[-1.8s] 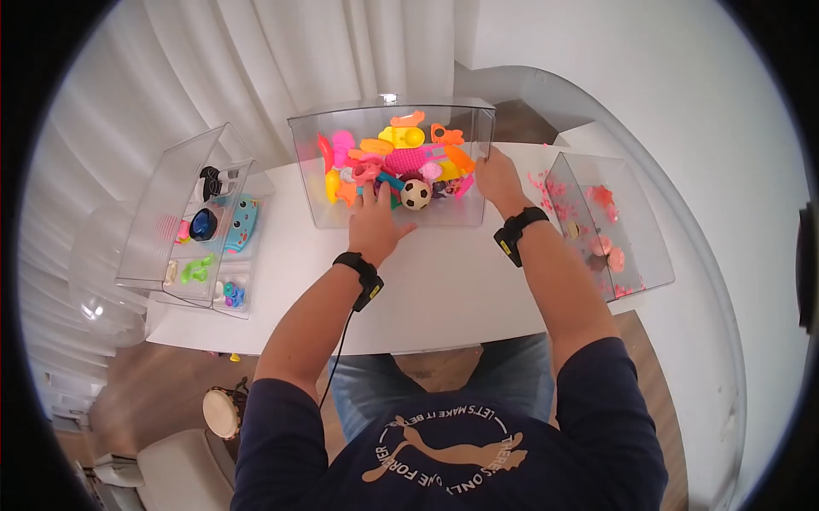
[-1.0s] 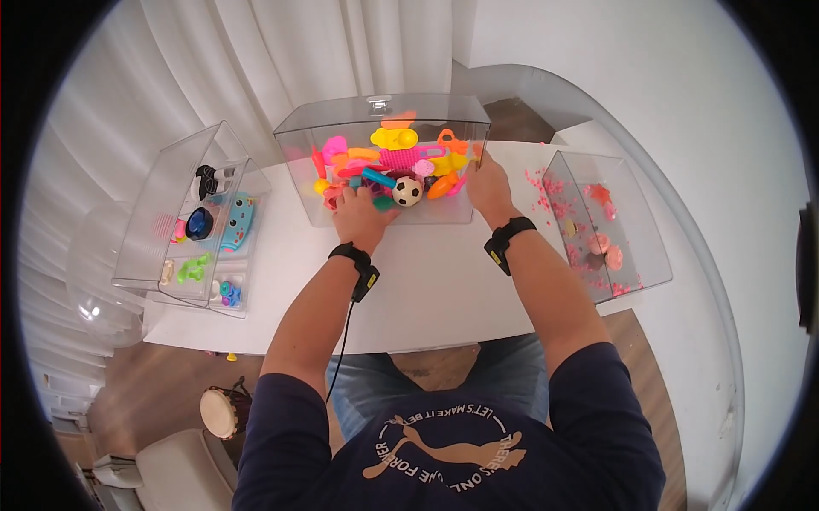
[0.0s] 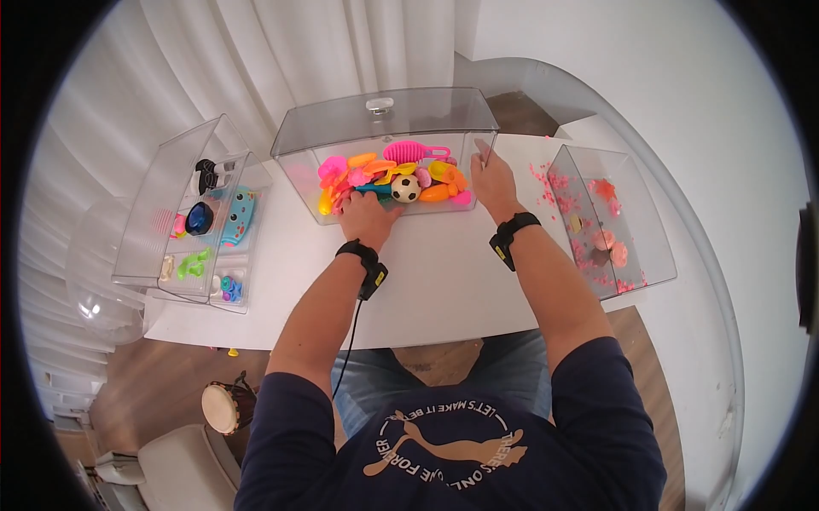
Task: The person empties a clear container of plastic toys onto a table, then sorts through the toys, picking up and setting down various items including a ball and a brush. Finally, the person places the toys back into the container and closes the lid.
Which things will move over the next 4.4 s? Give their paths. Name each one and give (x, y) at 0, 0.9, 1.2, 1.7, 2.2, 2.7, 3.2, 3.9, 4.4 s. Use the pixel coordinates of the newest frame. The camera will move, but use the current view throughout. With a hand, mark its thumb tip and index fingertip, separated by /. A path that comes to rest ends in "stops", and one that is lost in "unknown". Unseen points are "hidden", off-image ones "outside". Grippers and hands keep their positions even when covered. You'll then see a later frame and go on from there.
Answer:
soccer ball toy with blue handle: (404, 188) (404, 188) (404, 188) (406, 198) (407, 215) (406, 233) (401, 245) stops
yellow toy slipper: (399, 170) hidden hidden (398, 179) (396, 195) (395, 217) (393, 224) stops
left hand: (399, 210)/(369, 202) (393, 197)/(392, 168) (380, 188)/(384, 164) (377, 202)/(380, 192) (373, 220)/(379, 208) (370, 243)/(380, 215) (358, 259)/(365, 228) (352, 202)/(346, 177) (355, 203)/(354, 186)
right hand: (474, 155)/(478, 153) (490, 214)/(508, 183) (500, 261)/(515, 231) (485, 285)/(491, 257) (490, 343)/(485, 331) (518, 332)/(524, 311) (512, 310)/(512, 295) (517, 333)/(518, 316) (507, 370)/(502, 352)

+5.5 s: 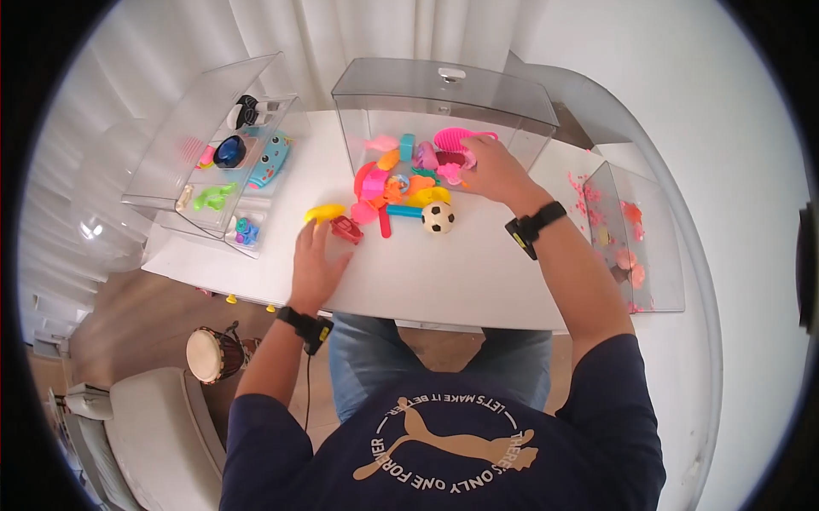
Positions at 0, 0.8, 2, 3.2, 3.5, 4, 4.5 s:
pink hairbrush: (453, 139) (445, 153) (452, 193) (480, 232) stops
purple animal figure: hidden hidden (478, 155) (474, 153) (473, 154) (469, 179) (472, 189)
right hand: (461, 172)/(462, 146) (454, 153)/(454, 147) (467, 203)/(454, 181) (476, 163)/(473, 144) (481, 166)/(476, 153) (475, 199)/(470, 184) (477, 217)/(473, 209)

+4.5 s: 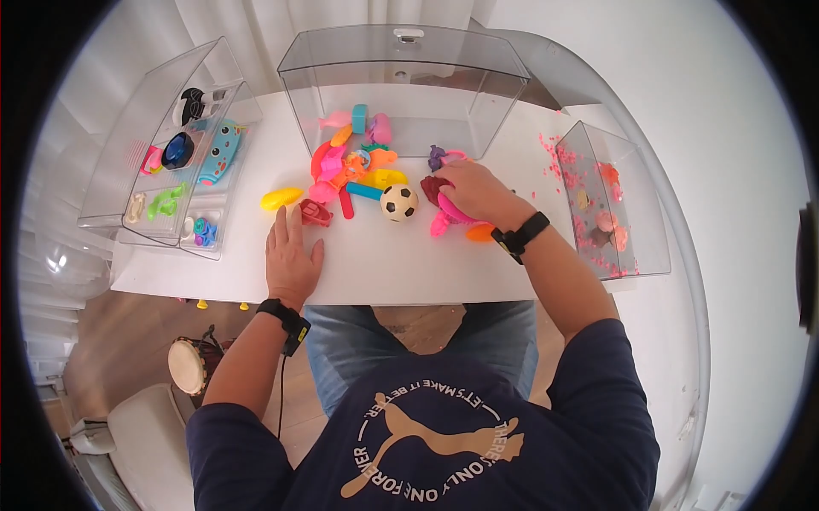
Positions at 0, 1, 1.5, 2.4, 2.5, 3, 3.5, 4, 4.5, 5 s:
teal toy tin: (360, 119) (361, 132) (382, 164) (393, 172) stops
pink toy slipper: (333, 162) (333, 162) (333, 162) (333, 162) (333, 162) (333, 162) (333, 162) (335, 169) (326, 191) (321, 202)
curved red-orange toy: (319, 158) (319, 158) (319, 158) (319, 158) (319, 158) (319, 158) (319, 158) (317, 166) (311, 178) (305, 191)
right hand: (444, 187)/(440, 179) (365, 140)/(356, 126) (390, 170)/(374, 153) (375, 162)/(368, 143) (346, 148)/(340, 131) (370, 147)/(361, 129) (345, 134)/(341, 113) (325, 146)/(324, 137) (328, 175)/(323, 165) (323, 184)/(319, 174)

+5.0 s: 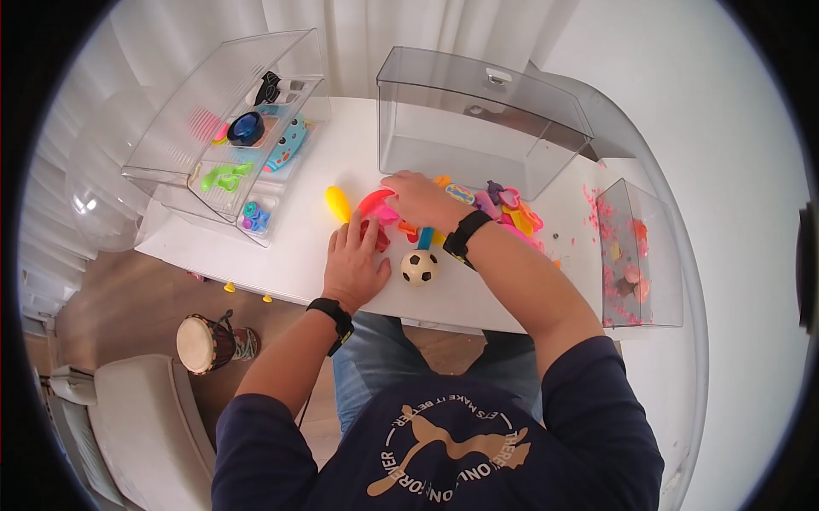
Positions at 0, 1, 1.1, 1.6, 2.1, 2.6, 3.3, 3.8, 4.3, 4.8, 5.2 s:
left hand: (383, 260)/(374, 217) (383, 260)/(373, 218) (382, 260)/(372, 218) (381, 256)/(372, 218) (380, 238)/(367, 206) (383, 139)/(372, 135) (378, 134)/(368, 142) (380, 135)/(368, 142) (378, 131)/(366, 138) stops
right hand: (391, 197)/(387, 186) (402, 183)/(389, 180) (400, 191)/(387, 186) (436, 186)/(429, 174) (543, 199)/(544, 189) (549, 178)/(554, 176) (500, 195)/(496, 185) (504, 208)/(499, 210) (551, 197)/(556, 202) (509, 209)/(506, 210) (561, 177)/(567, 178)

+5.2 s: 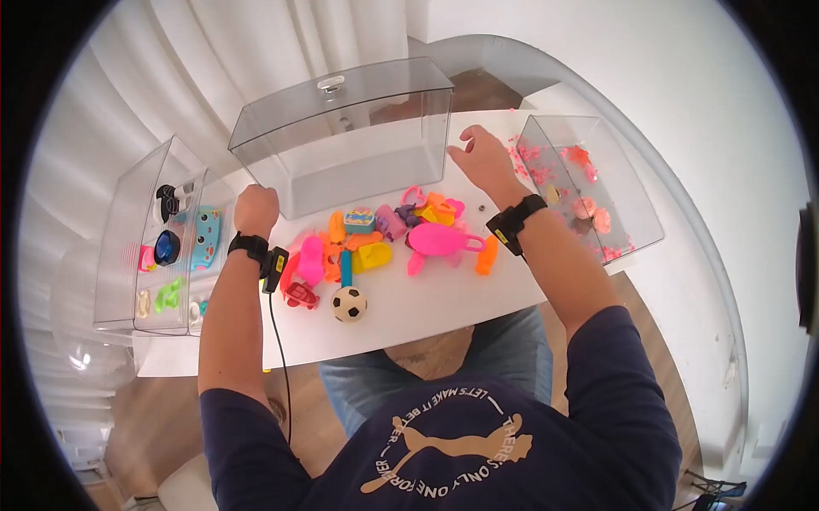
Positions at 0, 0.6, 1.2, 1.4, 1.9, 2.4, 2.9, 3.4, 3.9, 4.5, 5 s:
large clear plastic container: (346, 137) (335, 121) (332, 136) (337, 141) (344, 155) (344, 162) (345, 165) stops
yellow toy corn: (266, 271) (266, 271) (266, 271) (266, 271) (266, 271) (266, 271) (266, 271) (266, 271) (265, 267) (227, 229) (302, 187)
left hand: (267, 191)/(263, 201) (260, 176)/(261, 177) (252, 186)/(255, 184) (256, 189)/(258, 189) (262, 198)/(265, 205) (262, 211)/(266, 210) (265, 216)/(265, 224) (232, 221)/(227, 219) (265, 267)/(250, 261) (235, 234)/(217, 221) (303, 196)/(294, 183)
right hand: (451, 150)/(462, 147) (427, 133)/(430, 134) (415, 137)/(417, 142) (421, 143)/(424, 145) (437, 151)/(437, 153) (440, 159)/(440, 160) (439, 162)/(441, 164) (477, 202)/(479, 191) (506, 266)/(509, 252) (509, 252)/(510, 251) (510, 255)/(510, 253)

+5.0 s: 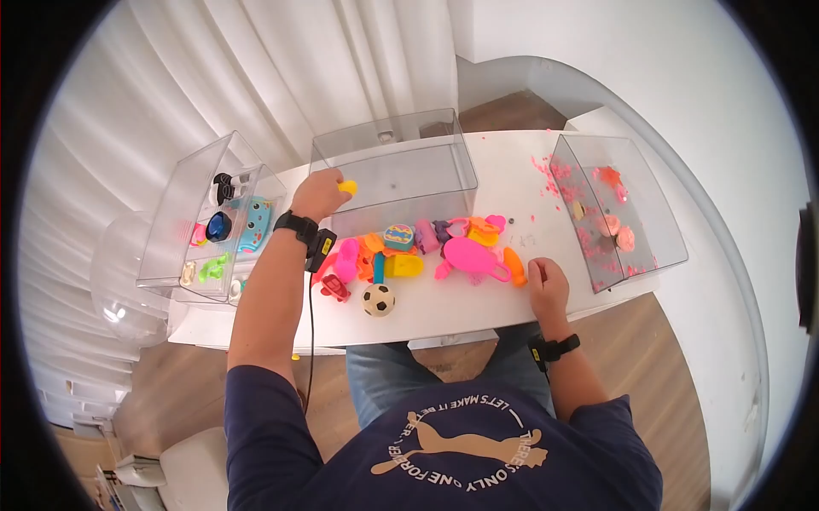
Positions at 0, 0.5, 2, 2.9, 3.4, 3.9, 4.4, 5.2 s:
yellow toy corn: (347, 188) (355, 222) stops
orange oblong toy: (514, 266) (514, 266) (514, 257) (441, 168) (443, 205) stops
small flat orange toy: (482, 226) (482, 226) (482, 226) (482, 226) (482, 226) (480, 227) (483, 220) (401, 176)
left hand: (347, 196)/(339, 183) (311, 201)/(306, 192) (309, 307)/(297, 300) stops
right hand: (532, 265)/(533, 264) (529, 260)/(533, 253) (516, 269)/(522, 255) (452, 179)/(450, 170) (495, 215)/(497, 205) (487, 233)/(487, 228) (495, 222)/(493, 217) (511, 200)/(509, 191)

